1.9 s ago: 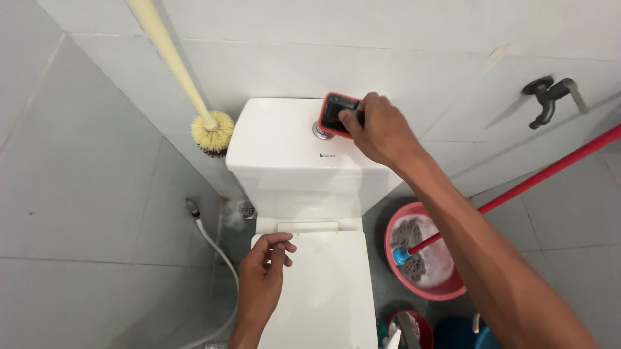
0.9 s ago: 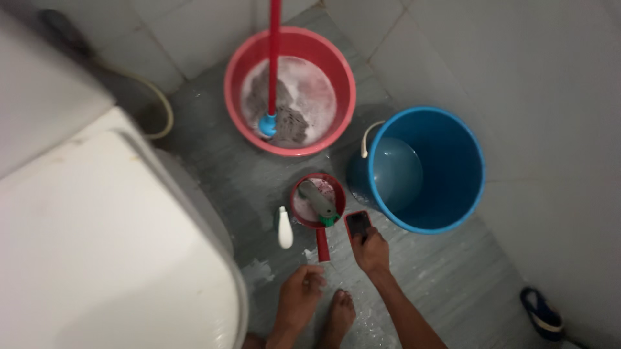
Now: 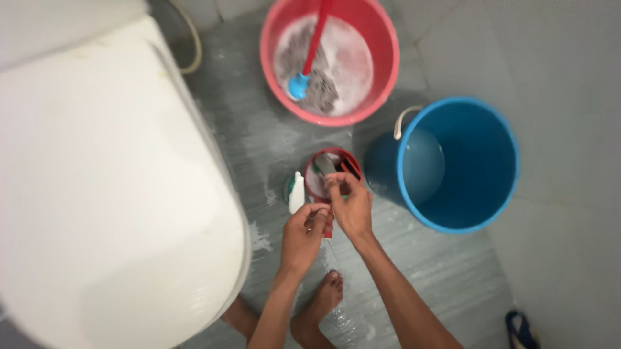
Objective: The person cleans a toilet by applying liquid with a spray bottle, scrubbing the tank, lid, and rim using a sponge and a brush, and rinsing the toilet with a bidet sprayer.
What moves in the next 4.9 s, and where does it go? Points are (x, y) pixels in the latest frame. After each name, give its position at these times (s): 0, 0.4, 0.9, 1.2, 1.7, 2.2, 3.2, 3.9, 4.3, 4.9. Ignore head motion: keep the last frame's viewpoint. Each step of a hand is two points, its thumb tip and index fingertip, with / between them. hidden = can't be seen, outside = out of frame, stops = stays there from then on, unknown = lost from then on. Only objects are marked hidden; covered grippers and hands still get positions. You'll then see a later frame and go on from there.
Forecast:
left hand: (324, 212)/(329, 210) (12, 274)/(37, 248) outside outside unknown
right hand: (332, 181)/(329, 178) outside/(13, 226) outside unknown

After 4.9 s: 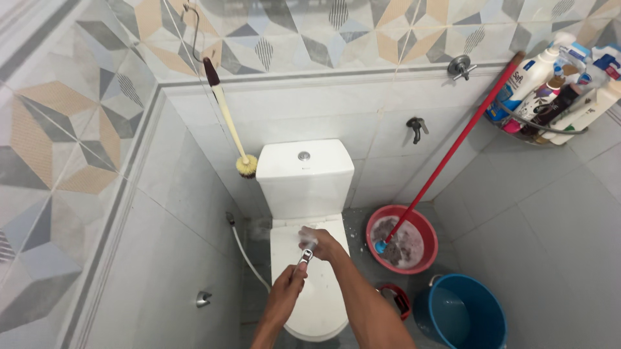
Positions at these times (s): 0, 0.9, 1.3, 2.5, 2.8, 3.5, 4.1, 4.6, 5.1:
chrome bidet sprayer with white hose: (305, 260) (329, 212) (344, 224) (358, 245) (361, 242) (282, 258) (288, 294) outside outside
left hand: (303, 266)/(305, 284) (335, 215)/(329, 222) (355, 222)/(347, 221) (329, 216)/(341, 220) (320, 216)/(322, 213) (277, 248)/(291, 260) (257, 293)/(271, 299) outside outside
right hand: (305, 229)/(302, 234) (345, 192)/(328, 195) (362, 206)/(335, 214) (357, 248)/(346, 257) (362, 244)/(349, 252) (284, 259)/(279, 274) (284, 292)/(278, 308) (352, 342)/outside outside

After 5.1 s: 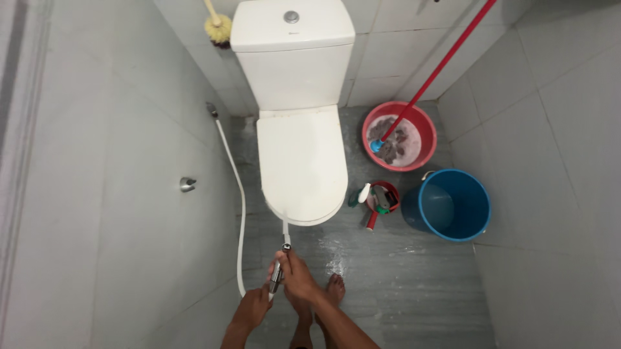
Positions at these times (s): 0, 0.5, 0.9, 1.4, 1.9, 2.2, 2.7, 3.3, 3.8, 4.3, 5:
chrome bidet sprayer with white hose: (281, 264) (322, 225) (341, 220) (302, 201) (228, 147) (217, 137) (220, 150) (227, 179) (246, 201) (277, 205) (283, 251)
left hand: (273, 298)/(269, 282) (305, 202)/(319, 206) (340, 197)/(358, 217) (283, 161)/(303, 165) (239, 89)/(246, 84) (227, 85)/(235, 77) (232, 104)/(238, 98) (242, 157)/(250, 155) (243, 189)/(253, 186) (273, 221)/(281, 219) (281, 257)/(275, 256)
right hand: (282, 253)/(275, 260) (325, 217)/(315, 225) (345, 215)/(336, 221) (297, 201)/(296, 207) (222, 157)/(235, 160) (207, 146)/(226, 150) (212, 159)/(226, 166) (221, 186)/(233, 196) (232, 205)/(242, 215) (274, 202)/(274, 214) (283, 248)/(281, 263)

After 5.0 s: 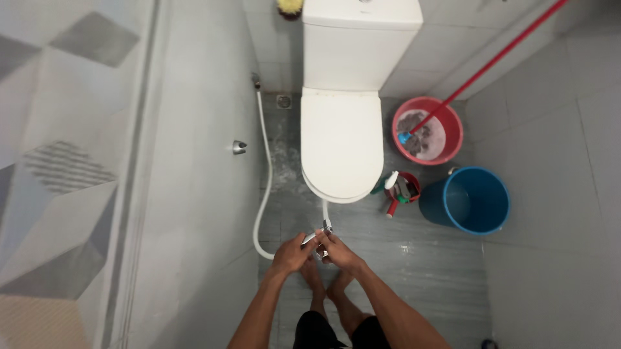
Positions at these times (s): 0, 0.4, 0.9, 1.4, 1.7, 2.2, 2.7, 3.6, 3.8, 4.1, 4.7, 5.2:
chrome bidet sprayer with white hose: (318, 234) (354, 263) (387, 259) (398, 251) (385, 263) (333, 275) (305, 238) (322, 176) (319, 181) (309, 167) (313, 141) (330, 114)
white toilet lid: (342, 143) (342, 143) (342, 143) (342, 143) (342, 143) (342, 143) (342, 143) (332, 160) (329, 162) (332, 153) (342, 78) (344, 82)
left hand: (318, 238)/(309, 238) (353, 271)/(342, 270) (391, 270)/(381, 263) (401, 260)/(390, 261) (391, 272)/(380, 272) (333, 281)/(323, 286) (306, 244)/(297, 250) (323, 178)/(320, 190) (318, 185)/(317, 194) (307, 174)/(308, 182) (309, 152)/(305, 161) (331, 126)/(322, 124)
right hand: (318, 231)/(315, 245) (352, 261)/(343, 273) (386, 258)/(375, 263) (398, 252)/(388, 255) (384, 263)/(375, 265) (337, 271)/(331, 275) (325, 207)/(316, 212) (351, 197)/(359, 203) (356, 190)/(365, 208) (376, 174)/(369, 189) (384, 77)/(385, 75) (321, 123)/(314, 116)

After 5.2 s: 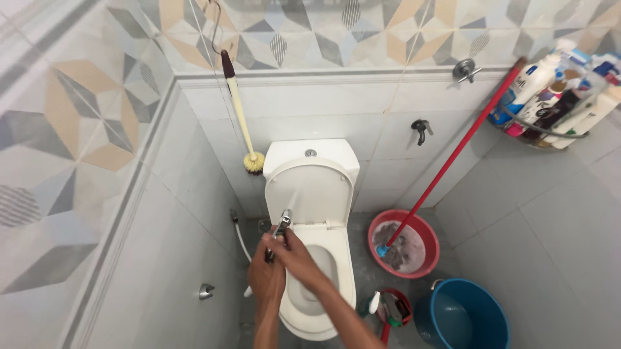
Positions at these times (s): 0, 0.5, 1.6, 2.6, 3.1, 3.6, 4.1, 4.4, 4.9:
chrome bidet sprayer with white hose: (280, 228) (282, 229) (323, 279) (269, 292) (277, 294) (313, 312) (284, 310) (295, 298) (303, 315)
left hand: (279, 239)/(275, 237) (276, 251)/(282, 244) (309, 297)/(310, 300) (265, 301)/(276, 299) (272, 304)/(281, 298) (308, 321)/(314, 312) (281, 325)/(287, 313) (288, 314)/(295, 302) (298, 329)/(303, 320)
right hand: (271, 237)/(269, 231) (279, 237)/(268, 225) (322, 296)/(308, 279) (272, 305)/(256, 298) (278, 308)/(262, 303) (314, 322)/(298, 312) (285, 327)/(270, 319) (295, 316)/(280, 306) (305, 327)/(291, 319)

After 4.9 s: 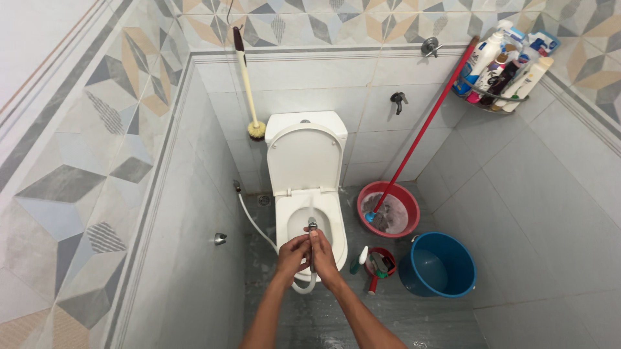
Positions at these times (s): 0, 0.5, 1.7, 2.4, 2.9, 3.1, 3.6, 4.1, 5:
chrome bidet sprayer with white hose: (312, 230) (301, 248) (319, 292) (285, 259) (309, 263) (314, 267) (314, 265) (319, 248) (328, 256)
left hand: (308, 241)/(312, 238) (298, 258)/(301, 255) (310, 298)/(314, 294) (282, 274)/(286, 268) (304, 274)/(307, 270) (308, 280)/(309, 274) (311, 284)/(310, 273) (315, 272)/(314, 260) (320, 272)/(322, 265)
right hand: (315, 232)/(303, 232) (303, 248)/(292, 250) (324, 290)/(313, 286) (288, 259)/(279, 261) (314, 259)/(300, 260) (319, 263)/(306, 265) (320, 261)/(307, 262) (321, 250)/(309, 250) (328, 260)/(320, 257)

